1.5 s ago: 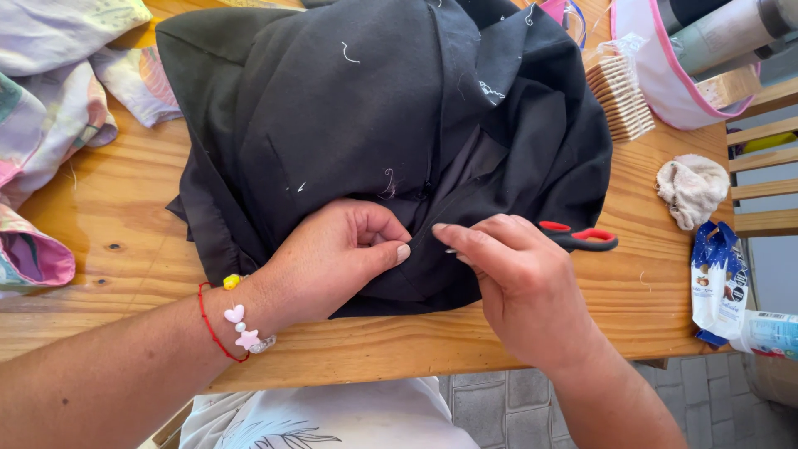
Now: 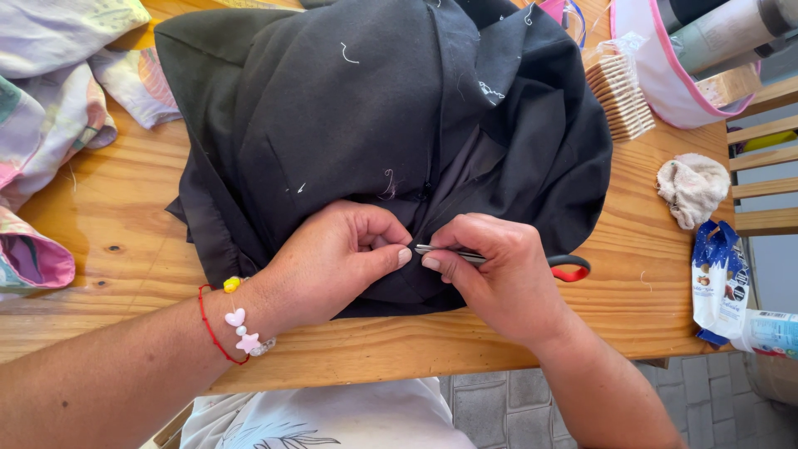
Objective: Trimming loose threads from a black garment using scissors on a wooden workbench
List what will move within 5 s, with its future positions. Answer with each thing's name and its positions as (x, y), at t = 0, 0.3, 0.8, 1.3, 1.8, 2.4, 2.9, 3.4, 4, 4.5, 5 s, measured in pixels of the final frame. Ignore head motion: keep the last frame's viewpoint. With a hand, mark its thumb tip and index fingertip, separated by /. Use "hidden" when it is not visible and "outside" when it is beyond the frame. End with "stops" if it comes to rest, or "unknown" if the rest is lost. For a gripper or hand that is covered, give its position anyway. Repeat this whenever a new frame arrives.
red and black scissors: (511, 262) (514, 262) (527, 265) (519, 265) (519, 264) (514, 264) (495, 272) (524, 263) (520, 268) stops
right hand: (423, 253)/(437, 259) (426, 251)/(439, 258) (444, 253)/(455, 261) (430, 255)/(442, 261) (429, 258)/(440, 262) (426, 255)/(439, 264) (422, 261)/(436, 268) (450, 245)/(458, 255) (432, 259)/(444, 265) (430, 259)/(441, 265) (425, 263)/(437, 270)

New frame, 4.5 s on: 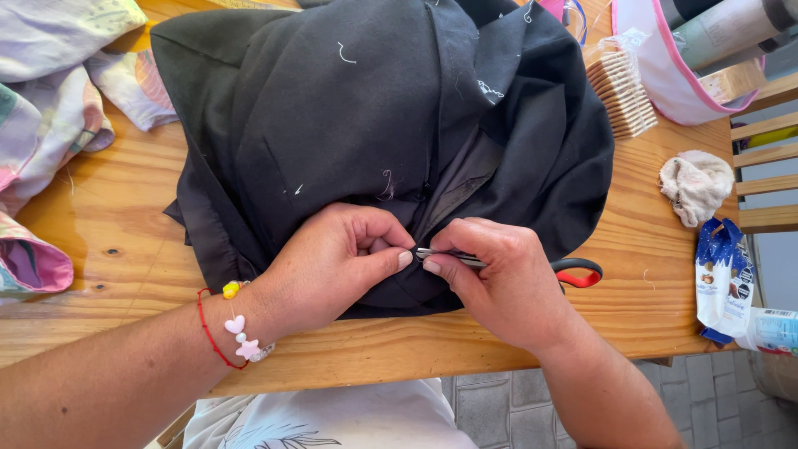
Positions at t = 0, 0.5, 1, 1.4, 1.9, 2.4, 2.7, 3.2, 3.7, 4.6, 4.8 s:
red and black scissors: (515, 266) (514, 269) (511, 257) (542, 219) (525, 224) (525, 224) (525, 224) (525, 230) (530, 262) stops
right hand: (429, 257)/(440, 263) (425, 262)/(436, 268) (448, 239)/(449, 246) (504, 208)/(467, 183) (434, 249)/(431, 244) (481, 229)/(481, 238) (446, 250)/(444, 251) (469, 217)/(468, 210) (432, 255)/(439, 253) stops

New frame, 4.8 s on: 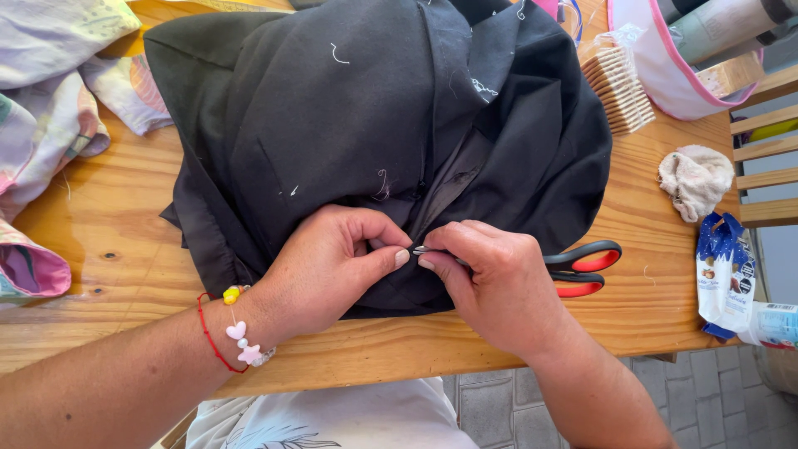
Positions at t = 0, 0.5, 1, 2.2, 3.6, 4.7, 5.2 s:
red and black scissors: (526, 262) (519, 261) (532, 269) (521, 253) (534, 259) (512, 253) (522, 247)
black garment: (377, 152) (377, 151) (376, 150) (378, 152) (393, 157) (377, 154) (376, 153)
right hand: (426, 251)/(433, 256) (425, 250)/(433, 256) (458, 247)/(430, 216) (445, 250)/(436, 248) (455, 245)/(452, 253) (425, 257)/(440, 236) (424, 258)/(432, 251)

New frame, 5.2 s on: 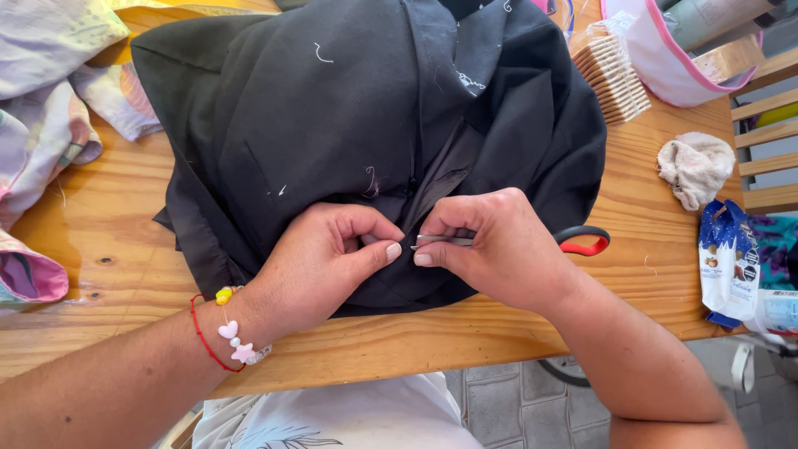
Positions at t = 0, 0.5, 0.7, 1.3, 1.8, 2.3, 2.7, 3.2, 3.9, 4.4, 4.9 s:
red and black scissors: (515, 241) (515, 239) (515, 240) (509, 246) (504, 256) (531, 244) (531, 189) (523, 186) stops
black garment: (365, 151) (365, 151) (366, 151) (366, 151) (368, 149) (364, 148) (363, 147) (368, 150) (383, 154) (376, 152) (399, 145)
left hand: (392, 252)/(404, 247) (396, 252)/(408, 249) (397, 252)/(409, 251) (393, 256)/(405, 259) (393, 256)/(399, 262) (389, 253)/(400, 256) (389, 246)/(397, 251) (395, 246)/(403, 251) (437, 235)/(438, 245) (458, 232)/(466, 234) (440, 231)/(465, 216)
right hand: (416, 254)/(423, 247) (413, 253)/(420, 246) (413, 253)/(420, 249) (405, 252)/(417, 253) (407, 254)/(421, 248) (427, 232)/(435, 229) (433, 237)/(443, 199) (400, 248)/(422, 236) (466, 222)/(483, 230) (510, 174)/(528, 188) (467, 238)/(467, 219)

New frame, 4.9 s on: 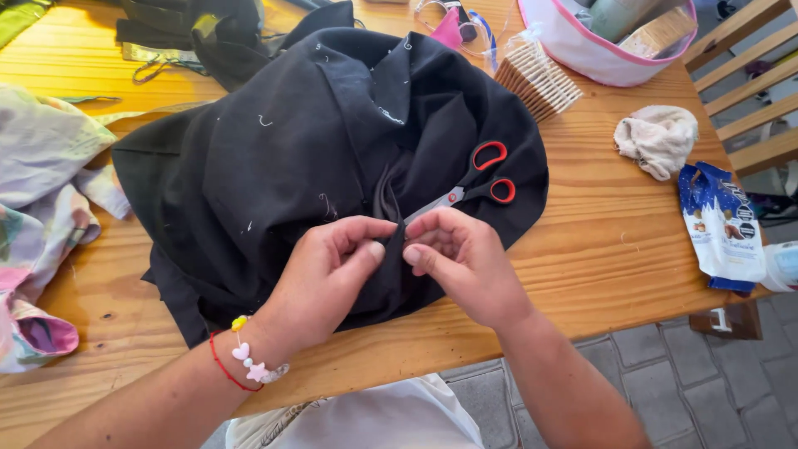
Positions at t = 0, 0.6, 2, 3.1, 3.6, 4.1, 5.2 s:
left hand: (378, 248)/(401, 231) (387, 260)/(389, 252) (410, 270)/(409, 271) (396, 275)/(393, 282) (370, 235)/(393, 221) (405, 278)/(404, 274) (362, 251)/(369, 255)
right hand: (407, 250)/(406, 234) (393, 264)/(390, 260) (406, 271)/(414, 279) (411, 273)/(418, 285) (424, 274)/(440, 286) (425, 264)/(425, 265) (375, 247)/(376, 251)

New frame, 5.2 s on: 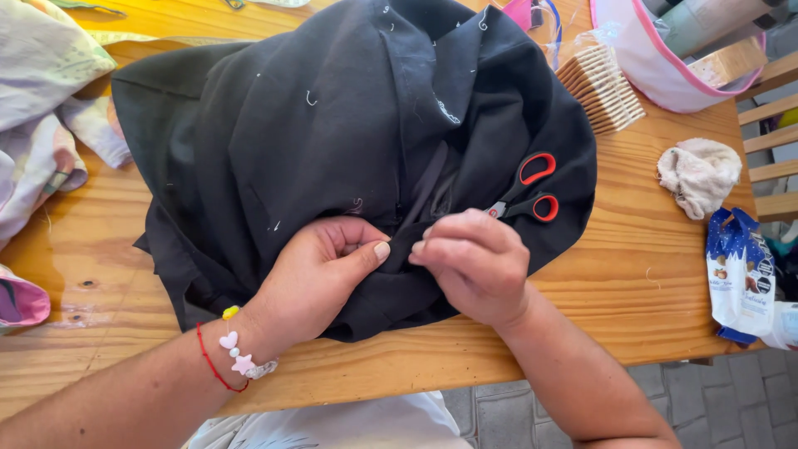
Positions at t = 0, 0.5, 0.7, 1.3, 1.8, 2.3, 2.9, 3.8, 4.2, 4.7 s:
left hand: (389, 246)/(395, 251) (392, 245)/(400, 251) (395, 248)/(403, 251) (391, 249)/(399, 256) (394, 252)/(415, 244) (435, 272)/(430, 269) (436, 253)/(434, 263) (417, 277)/(417, 284) (412, 260)/(418, 264) (413, 246)/(429, 254)
right hand: (414, 249)/(414, 254) (408, 250)/(410, 258) (408, 246)/(409, 244) (451, 219)/(444, 225) (419, 249)/(429, 232) (434, 255)/(456, 259) (453, 227)/(464, 244) (434, 290)/(451, 295) (449, 283)/(463, 247) (433, 262)/(443, 242)

